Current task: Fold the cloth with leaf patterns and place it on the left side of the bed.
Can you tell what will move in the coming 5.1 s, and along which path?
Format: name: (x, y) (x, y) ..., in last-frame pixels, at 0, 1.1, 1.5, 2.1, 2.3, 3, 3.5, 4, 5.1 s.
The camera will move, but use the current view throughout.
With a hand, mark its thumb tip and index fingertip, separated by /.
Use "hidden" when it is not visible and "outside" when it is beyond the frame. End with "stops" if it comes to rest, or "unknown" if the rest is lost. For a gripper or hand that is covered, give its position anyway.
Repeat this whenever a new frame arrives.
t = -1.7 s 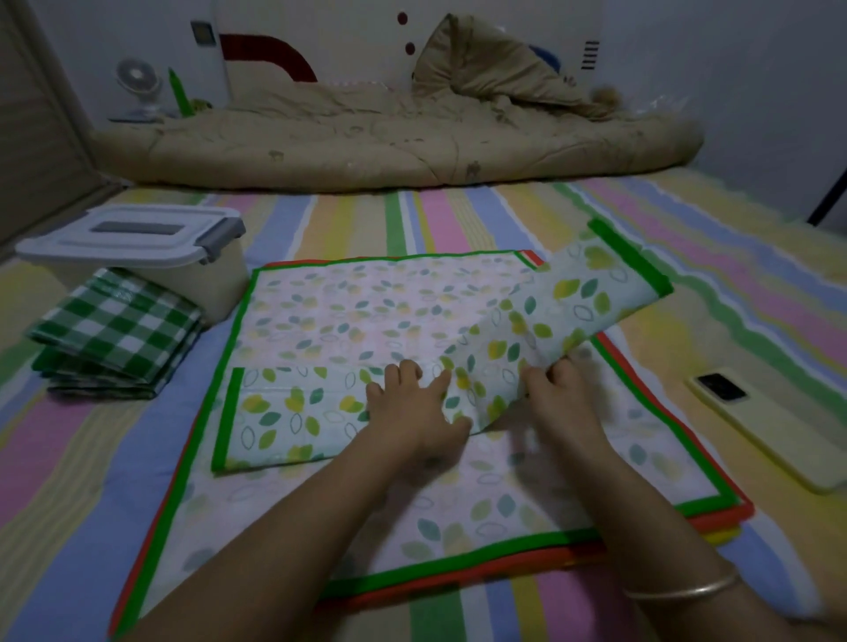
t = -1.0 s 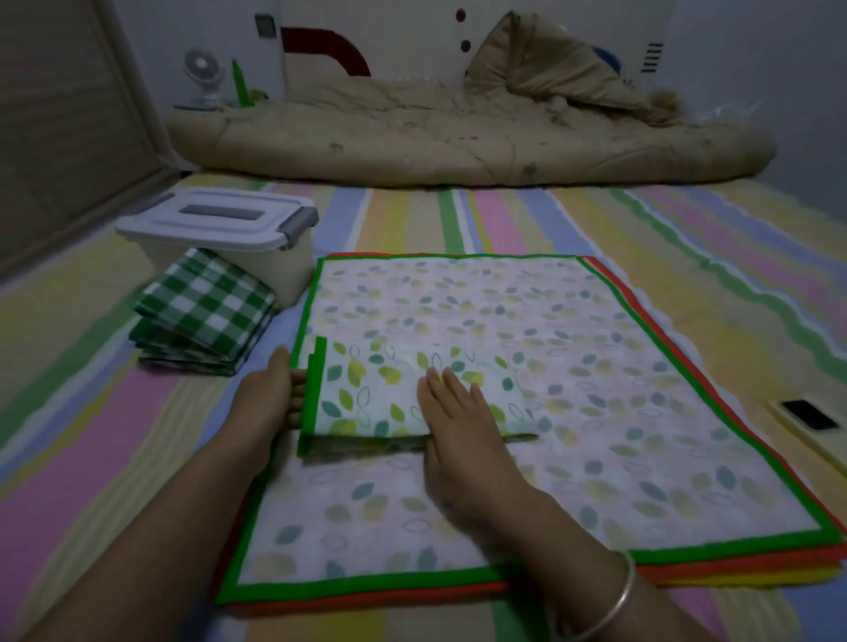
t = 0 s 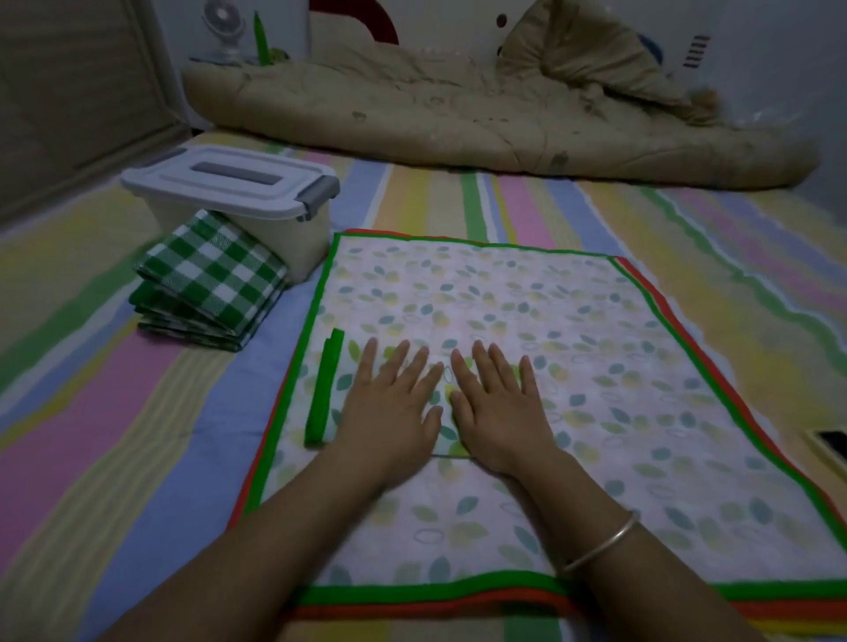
leaf-patterned cloth with green trim: (437, 401) (434, 401) (440, 398) (438, 388) (370, 387) (372, 404) (352, 339) (220, 273) (182, 261)
left hand: (450, 396)/(446, 346) (425, 418)/(412, 364) (432, 416)/(436, 356) (443, 438)/(433, 375) (356, 342)/(371, 322) (339, 409)/(341, 369) (316, 338)/(324, 292) (173, 258)/(186, 251) (312, 375)/(327, 354)
right hand: (459, 390)/(456, 344) (534, 369)/(549, 389) (537, 365)/(546, 384) (452, 325)/(439, 318) (374, 343)/(386, 311) (433, 360)/(434, 350) (392, 339)/(393, 329) (242, 293)/(252, 288) (349, 360)/(335, 346)

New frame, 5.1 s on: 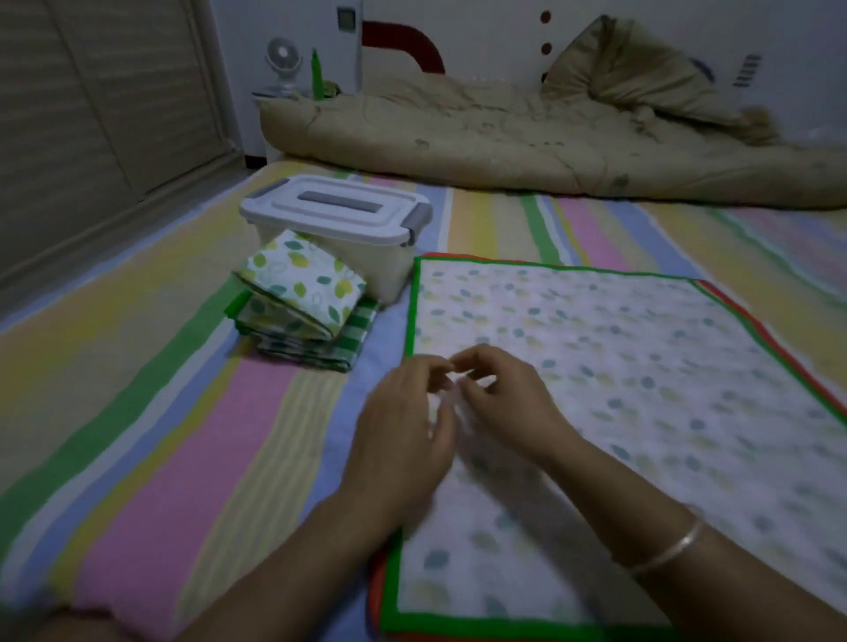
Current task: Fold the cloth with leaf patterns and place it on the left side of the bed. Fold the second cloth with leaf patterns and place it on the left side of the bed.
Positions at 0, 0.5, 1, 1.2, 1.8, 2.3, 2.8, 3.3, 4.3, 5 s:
leaf-patterned cloth with green trim: (589, 397) (589, 397) (600, 392) (595, 392) (578, 369) (567, 382) (571, 380) (572, 379) (558, 373) (532, 391)
left hand: (448, 397)/(454, 376) outside/(612, 493) (619, 603)/(616, 536) (574, 540)/(581, 548) (530, 404)/(496, 398) (518, 423)/(498, 409) (610, 505)/(587, 426) (558, 431)/(543, 380) (580, 406)/(573, 375) (574, 418)/(569, 388)
right hand: (461, 381)/(446, 367) outside/(625, 524) (703, 631)/(662, 575) (723, 562)/(723, 581) (725, 457)/(655, 395) (704, 490)/(655, 418) (675, 492)/(654, 423) (671, 492)/(652, 425) (643, 356)/(641, 330) (564, 322)/(570, 271)

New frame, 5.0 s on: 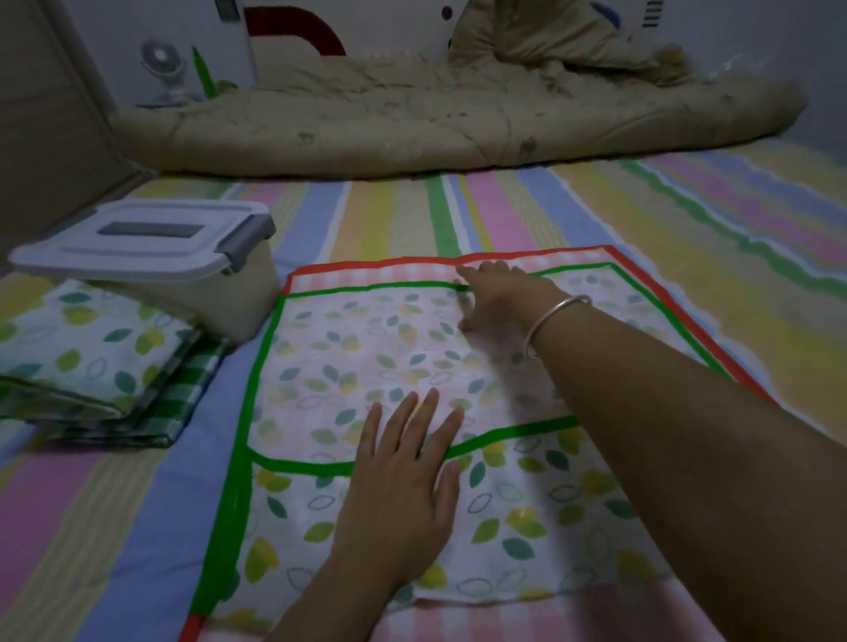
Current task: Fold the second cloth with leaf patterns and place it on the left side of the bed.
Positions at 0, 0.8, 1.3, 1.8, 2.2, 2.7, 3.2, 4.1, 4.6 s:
leaf-patterned cloth with green trim: (457, 397) (465, 411) (473, 408) (473, 416) (486, 435) (487, 434) (490, 442) (493, 447) (477, 449)
left hand: (453, 453)/(456, 410) (403, 415)/(419, 433) (319, 346)/(322, 328) (285, 375)/(257, 346) (426, 398)/(462, 320) (407, 458)/(418, 426) (451, 426)/(454, 374) (453, 443)/(452, 394) (360, 400)/(346, 356)
right hand: (461, 324)/(462, 264) (515, 320)/(516, 312) (521, 296)/(512, 293) (526, 293)/(516, 279) (527, 375)/(510, 366) (542, 419)/(522, 403) (545, 430)/(523, 411) (568, 368)/(589, 331) (567, 371)/(587, 332)

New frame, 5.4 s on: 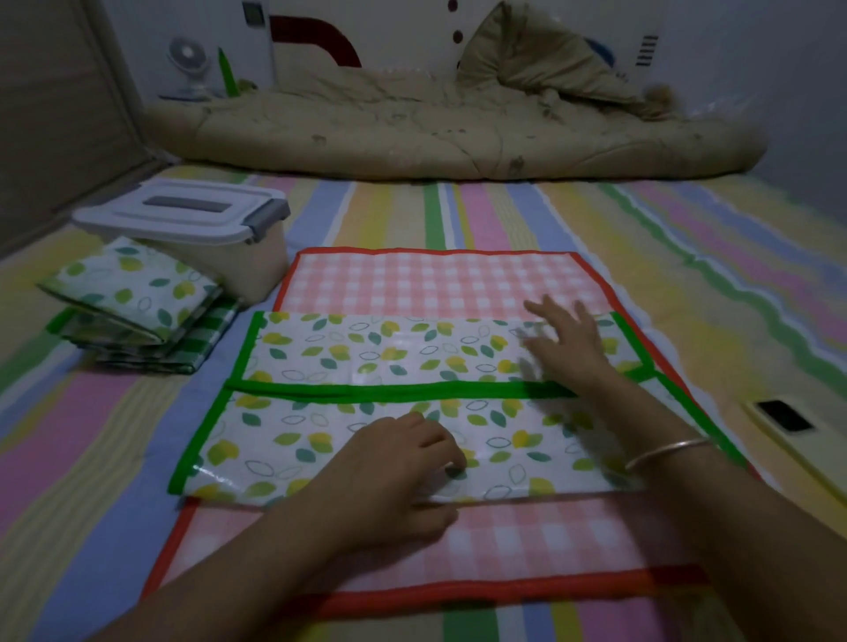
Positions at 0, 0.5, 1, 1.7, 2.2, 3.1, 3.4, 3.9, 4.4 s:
leaf-patterned cloth with green trim: (443, 397) (440, 395) (460, 353) (445, 377) (461, 380) (455, 375) stops
left hand: (454, 513)/(461, 470) (418, 440)/(432, 424) (420, 302)/(426, 293) (408, 328)/(411, 327) (475, 367)/(473, 332) (269, 327)/(250, 319) (282, 346)/(277, 361) (281, 363)/(257, 293) (327, 352)/(307, 318)
right hand: (526, 333)/(525, 300) (449, 379)/(442, 379) (465, 276)/(470, 272) (472, 352)/(462, 324) (471, 356)/(465, 327) stops

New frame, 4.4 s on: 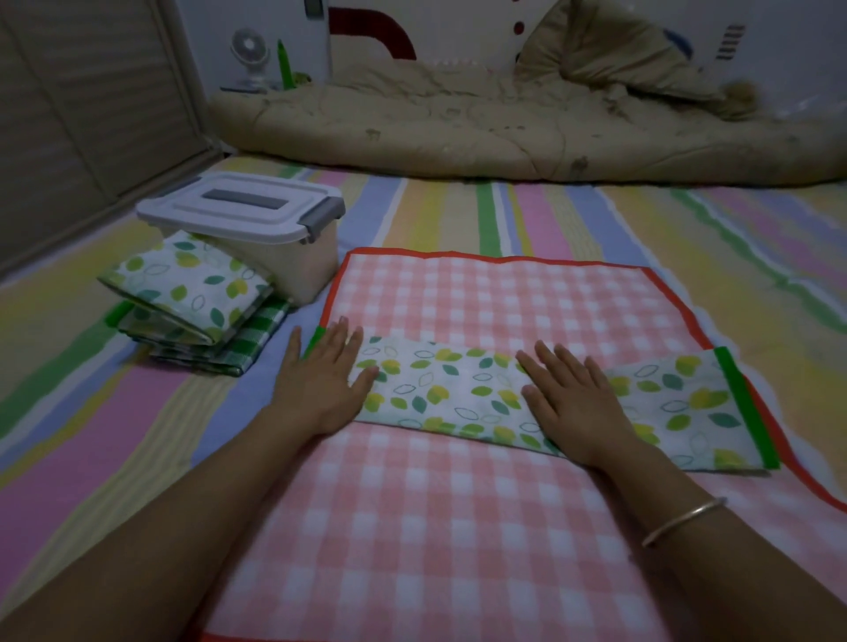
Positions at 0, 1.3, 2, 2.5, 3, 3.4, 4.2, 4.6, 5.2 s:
leaf-patterned cloth with green trim: (510, 398) (512, 399) (524, 421) (546, 423) (425, 425) (424, 419) (428, 434) (435, 433) (443, 426)
left hand: (374, 361)/(354, 323) (509, 394)/(502, 352) (529, 452)/(511, 377) (527, 419)/(529, 393) (325, 367)/(334, 405) (326, 390)/(320, 396) (414, 434)/(423, 378) (416, 450)/(419, 383) (422, 465)/(421, 375)
right hand: (529, 385)/(521, 347) (630, 443)/(617, 459) (614, 436)/(607, 424) (580, 413)/(577, 346) (453, 482)/(439, 407) (445, 403)/(455, 354) (444, 423)/(452, 367) (491, 400)/(484, 366) (541, 398)/(552, 395)

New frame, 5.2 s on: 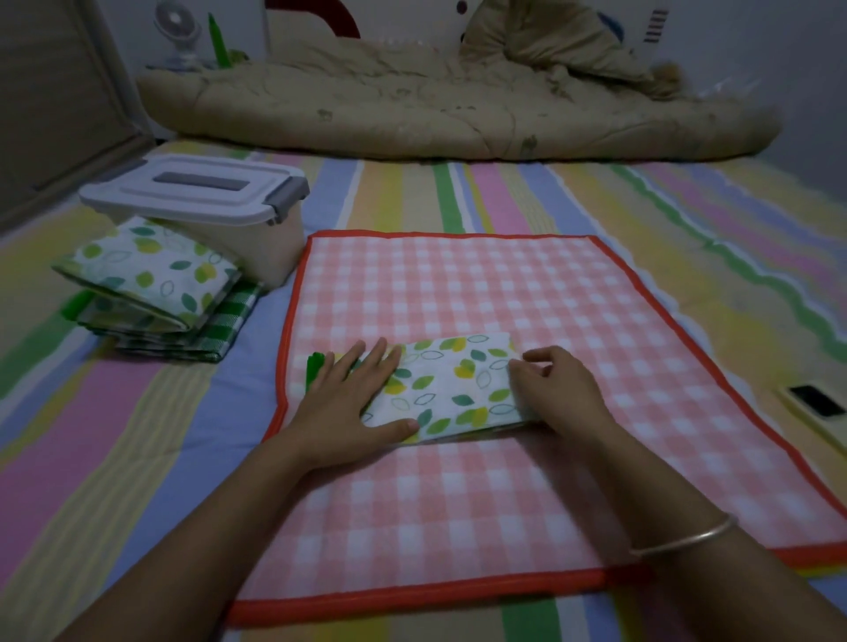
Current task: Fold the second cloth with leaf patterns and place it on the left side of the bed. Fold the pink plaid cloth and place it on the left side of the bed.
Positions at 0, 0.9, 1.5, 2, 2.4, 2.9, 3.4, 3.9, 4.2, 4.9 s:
leaf-patterned cloth with green trim: (427, 390) (326, 391) (341, 402) (355, 398) (326, 326) (174, 267) (176, 276) (150, 262) (134, 267) (134, 267)
left hand: (414, 424)/(402, 346) (285, 331)/(312, 319) (319, 391)/(313, 337) (322, 398)/(314, 344) (273, 318)/(279, 279) (89, 255)/(118, 249) (109, 265)/(117, 257) (124, 274)/(138, 254) (338, 407)/(359, 403) (484, 579)/(480, 481)
right hand: (515, 356)/(524, 354) (317, 371)/(326, 330) (344, 378)/(342, 343) (391, 361)/(410, 370) (360, 299)/(367, 301) (195, 257)/(212, 268) (207, 269)/(225, 296) (241, 286)/(247, 306) (377, 378)/(368, 380) (530, 602)/(487, 499)

